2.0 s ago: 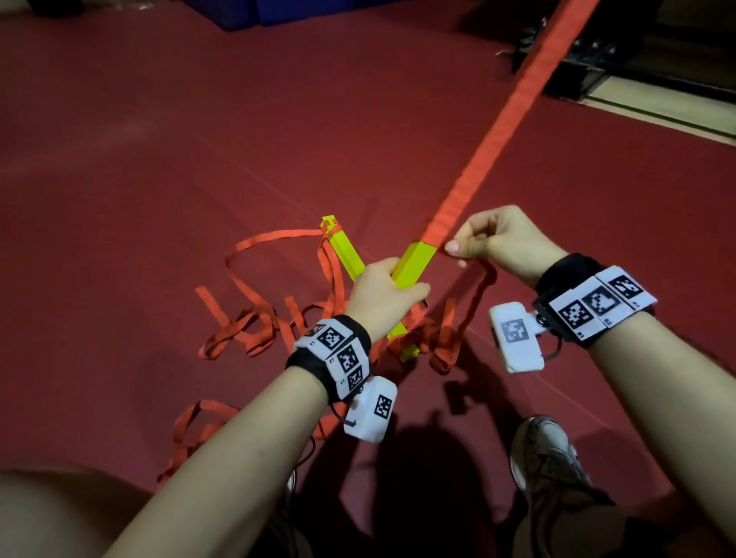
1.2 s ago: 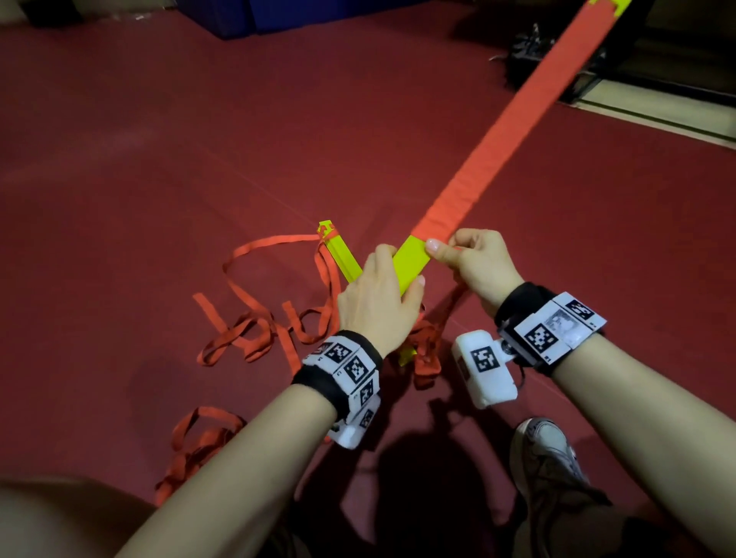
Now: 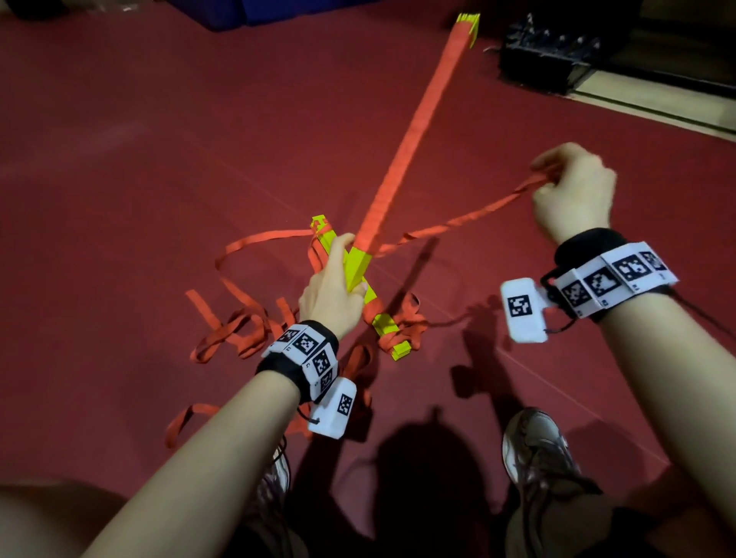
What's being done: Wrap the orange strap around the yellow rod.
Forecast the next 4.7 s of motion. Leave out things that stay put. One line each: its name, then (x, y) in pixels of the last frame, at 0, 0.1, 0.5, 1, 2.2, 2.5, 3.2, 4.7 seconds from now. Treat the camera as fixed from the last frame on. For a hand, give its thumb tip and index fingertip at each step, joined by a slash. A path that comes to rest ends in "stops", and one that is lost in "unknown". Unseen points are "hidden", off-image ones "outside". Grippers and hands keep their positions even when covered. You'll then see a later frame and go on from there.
yellow rod bundle wrapped in orange: (401, 167) (405, 161) (456, 153) (437, 158) (450, 147) (502, 169) (439, 144) (523, 152)
long orange strap: (477, 214) (449, 253) (446, 278) (452, 272) (461, 285) (455, 300) (454, 289) (452, 300)
left hand: (365, 280)/(354, 234) (371, 279)/(360, 233) (409, 288)/(398, 242) (413, 285)/(397, 244) (414, 276)/(391, 287) (413, 287)/(388, 270) (414, 262)/(384, 280) (447, 302)/(428, 305)
right hand: (549, 192)/(529, 168) (516, 214)/(501, 178) (427, 271)/(405, 243) (430, 250)/(428, 262) (402, 233)/(421, 262) (404, 243)/(418, 268) (415, 242)/(426, 262) (440, 239)/(441, 261)

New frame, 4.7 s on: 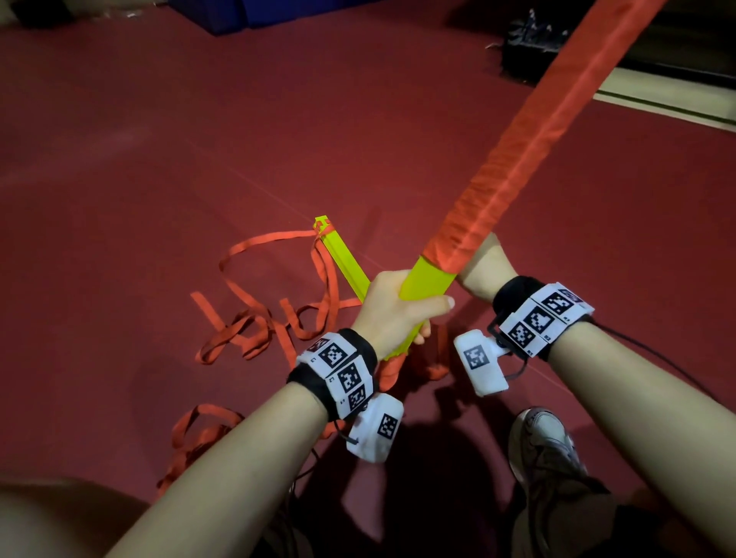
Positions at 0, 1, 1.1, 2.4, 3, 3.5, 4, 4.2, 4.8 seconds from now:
yellow rod bundle wrapped in orange: (523, 150) (461, 141) (459, 139) (463, 152) (478, 158) (455, 148) (482, 140) (469, 138) (469, 209)
long orange strap: (454, 299) (456, 299) (460, 297) (486, 252) (454, 284) (457, 277) (460, 297) (463, 294) (448, 313)
left hand: (449, 301)/(430, 304) (410, 279)/(386, 228) (407, 282)/(388, 227) (424, 277)/(411, 225) (431, 283)/(426, 233) (419, 265)/(401, 242) (424, 265)/(413, 230) (421, 288)/(424, 263) (383, 287)/(363, 265)
right hand: (441, 238)/(442, 260) (403, 222)/(425, 255) (406, 215)/(427, 249) (533, 211)/(503, 190) (444, 262)/(431, 265) (440, 252)/(435, 267) (425, 227)/(439, 258) (427, 229)/(435, 258) (415, 256)/(419, 265)

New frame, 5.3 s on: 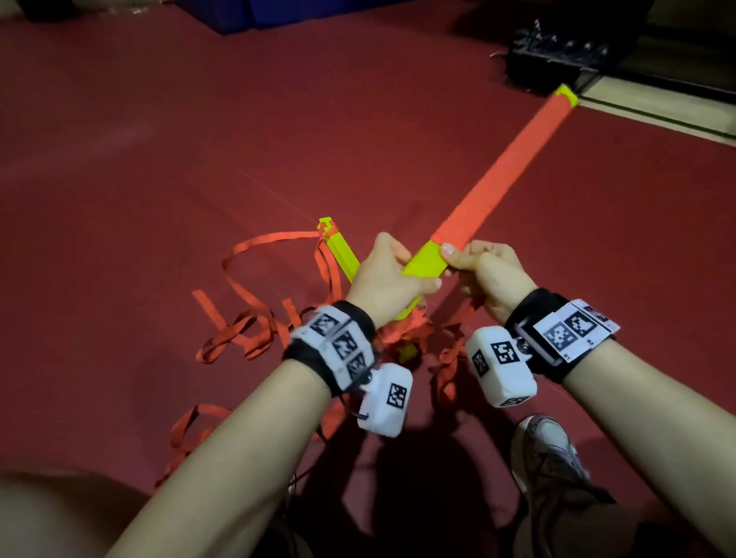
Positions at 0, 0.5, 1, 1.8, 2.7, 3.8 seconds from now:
yellow rod bundle wrapped in orange: (476, 207) (438, 158) (432, 172) (477, 160) (468, 187) (483, 189)
long orange strap: (466, 308) (472, 280) (464, 262) (483, 298) (441, 301) (455, 321)
left hand: (439, 279)/(409, 262) (424, 289)/(421, 293) (434, 287)/(429, 285) (462, 272)/(436, 272) (404, 284)/(400, 246) (406, 277)/(410, 242)
right hand: (440, 246)/(460, 264) (448, 251)/(433, 256) (486, 265)/(454, 269) (430, 230)/(450, 249) (428, 269)/(425, 278) (466, 273)/(436, 254)

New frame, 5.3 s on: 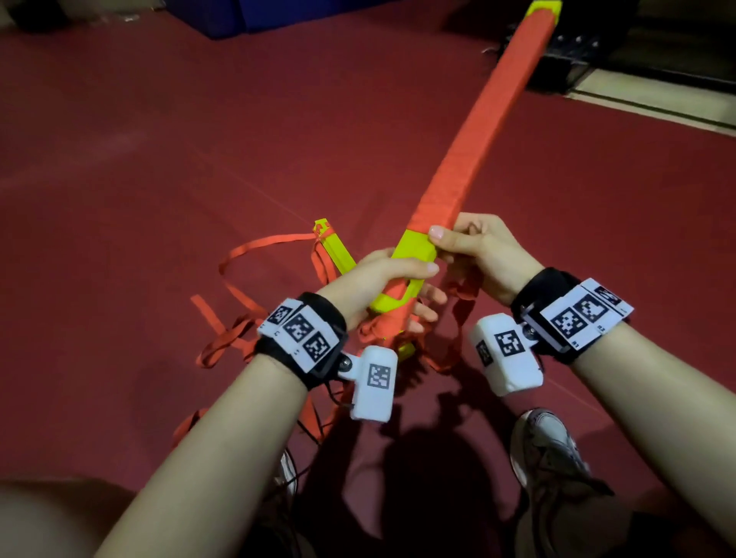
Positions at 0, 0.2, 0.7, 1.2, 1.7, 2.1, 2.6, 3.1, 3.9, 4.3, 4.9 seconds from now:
yellow rod bundle wrapped in orange: (463, 159) (446, 163) (383, 192) (432, 192) (423, 198) (480, 195) (451, 214) (451, 236) (446, 260) (439, 219) (417, 227)
long orange strap: (466, 293) (464, 298) (459, 254) (442, 321) (457, 295) (445, 313) (467, 311) (454, 313) (455, 321) (455, 326) (471, 294)
left hand: (440, 276)/(437, 266) (426, 280)/(423, 252) (398, 284)/(376, 250) (422, 290)/(415, 265) (421, 291)/(388, 242) (414, 284)/(404, 247) (406, 290)/(386, 287) (396, 293)/(380, 272) (421, 270)/(435, 298) (421, 300)/(427, 288) (385, 300)/(386, 254)
right hand: (424, 233)/(447, 250) (415, 244)/(442, 261) (511, 248)/(490, 256) (430, 276)/(410, 260) (416, 259)/(424, 275) (404, 256)/(433, 278) (417, 267)/(435, 280) (428, 284)/(420, 295) (424, 267)/(442, 286) (407, 276)/(437, 294) (413, 244)/(419, 266)

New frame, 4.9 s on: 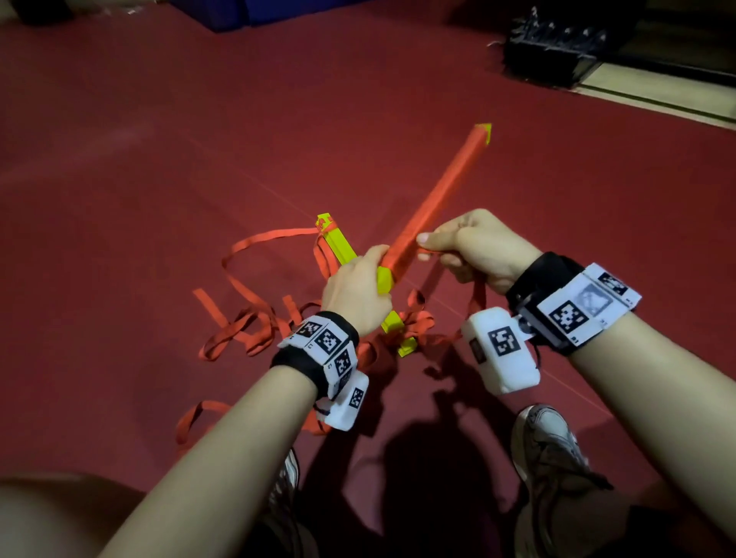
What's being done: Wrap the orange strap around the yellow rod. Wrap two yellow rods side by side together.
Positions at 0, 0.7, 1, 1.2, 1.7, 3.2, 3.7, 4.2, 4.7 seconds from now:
yellow rod bundle wrapped in orange: (420, 221) (439, 330) (443, 341) (446, 338) (450, 333) (419, 306) (418, 312) (421, 309) (423, 314)
long orange strap: (474, 288) (421, 286) (421, 228) (397, 260) (414, 309) (431, 360) (436, 332) (419, 328) (440, 334)
left hand: (387, 293)/(388, 247) (424, 333)/(401, 335) (411, 330)/(392, 350) (405, 328)/(384, 348) (398, 327)/(387, 326) (412, 359)/(416, 357) (422, 353)/(402, 353) (422, 340)/(404, 362) (397, 343)/(401, 370)
right hand: (416, 237)/(422, 259) (421, 273)/(407, 281) (436, 218)/(413, 196) (431, 300)/(398, 276) (422, 351)/(396, 327) (420, 336)/(427, 346) (412, 300)/(416, 312) (404, 306)/(402, 317) (427, 317)/(428, 332)

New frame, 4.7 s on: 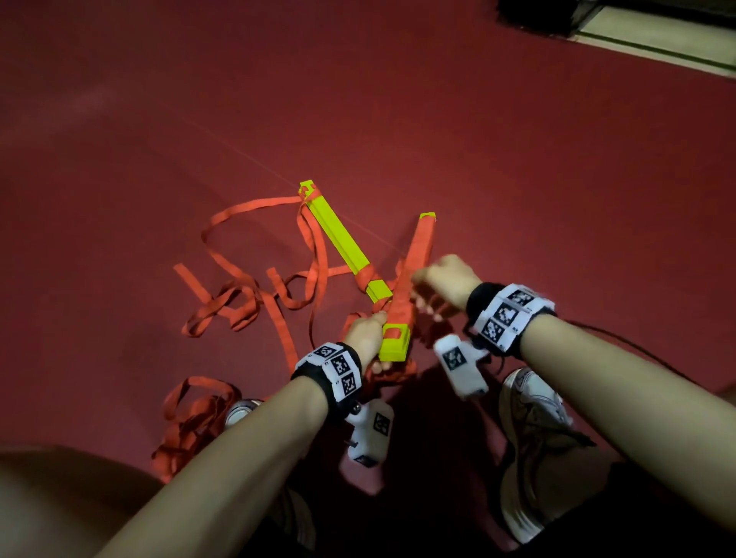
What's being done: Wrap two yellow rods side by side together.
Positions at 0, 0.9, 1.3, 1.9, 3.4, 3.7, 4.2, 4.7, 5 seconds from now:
long orange strap: (425, 301) (409, 328) (410, 325) (391, 314) (403, 321) (414, 342) (425, 329) (404, 315) (407, 326)
left hand: (383, 312)/(388, 339) (374, 309)/(398, 330) (386, 313)/(377, 334) (418, 333)/(394, 337) (387, 314)/(388, 332) (392, 302)/(399, 331) (394, 313)/(397, 329) (401, 320)/(391, 325) (398, 326)/(399, 329)
right hand: (412, 284)/(414, 300) (404, 315)/(404, 321) (410, 318)/(408, 318) (396, 314)/(389, 305) (386, 311)/(393, 329) (398, 299)/(398, 338) (414, 323)/(412, 309) (425, 310)/(412, 304) (397, 329)/(416, 333)

